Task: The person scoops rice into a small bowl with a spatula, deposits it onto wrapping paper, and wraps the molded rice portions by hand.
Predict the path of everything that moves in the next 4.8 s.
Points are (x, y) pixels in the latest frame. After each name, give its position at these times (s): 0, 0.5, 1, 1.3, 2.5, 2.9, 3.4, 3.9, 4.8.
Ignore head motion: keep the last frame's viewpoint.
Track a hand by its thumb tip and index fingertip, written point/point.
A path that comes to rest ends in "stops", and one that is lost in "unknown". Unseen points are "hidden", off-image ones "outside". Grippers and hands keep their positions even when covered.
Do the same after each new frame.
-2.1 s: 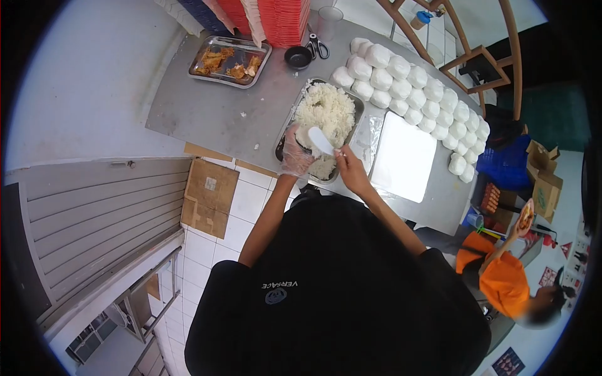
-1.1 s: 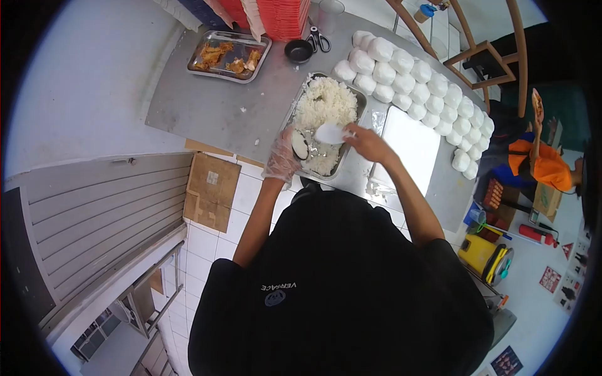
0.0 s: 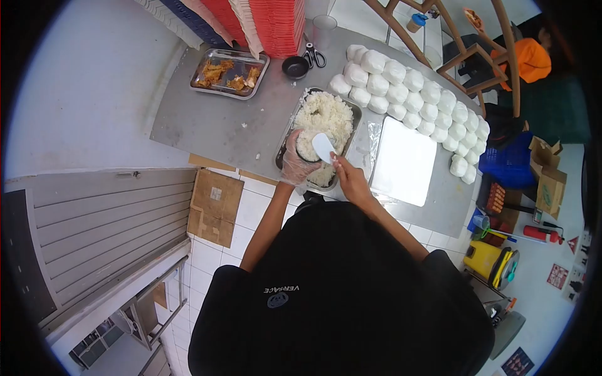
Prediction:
white plastic rice spatula: (325, 149) (325, 145) (323, 148) (331, 145) (315, 144) (318, 146) (309, 146) (317, 150) (330, 157)
small black bowl: (309, 148) (314, 155) (311, 164) (305, 154) (310, 148) (304, 150) (302, 147) (304, 145) (435, 164)
molded rice portion: (308, 145) (313, 156) (312, 160) (306, 152) (308, 151) (302, 151) (297, 147) (303, 143) (413, 165)
left hand: (322, 162)/(301, 130) (318, 170)/(307, 131) (312, 178)/(314, 149) (314, 171)/(293, 127) (314, 162)/(302, 122) (311, 166)/(295, 128) (314, 157)/(291, 128) (324, 161)/(291, 127) (382, 185)/(370, 173)
right hand: (336, 165)/(333, 157) (338, 162)/(336, 145) (348, 167)/(333, 150) (344, 158)/(341, 155) (327, 155)/(326, 151) (329, 158)/(327, 153) (323, 154)/(323, 150) (331, 141)/(329, 138) (427, 167)/(443, 154)

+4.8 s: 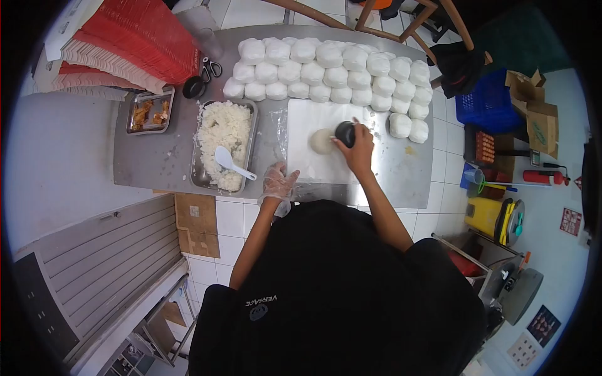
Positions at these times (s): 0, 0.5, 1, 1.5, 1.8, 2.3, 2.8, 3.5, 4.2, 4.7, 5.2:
small black bowl: (346, 134) (360, 137) (373, 140) stops
left hand: (296, 173)/(283, 164) (294, 171)/(286, 168) (294, 171)/(286, 169) (296, 172)/(288, 170) (295, 172)/(288, 171) (290, 168)/(291, 172) (317, 171)/(313, 162) (308, 143)/(302, 141) (306, 139)/(301, 139) (323, 159)/(320, 140) (327, 157)/(323, 146)
right hand: (334, 141)/(354, 120) (355, 182)/(390, 100) unknown

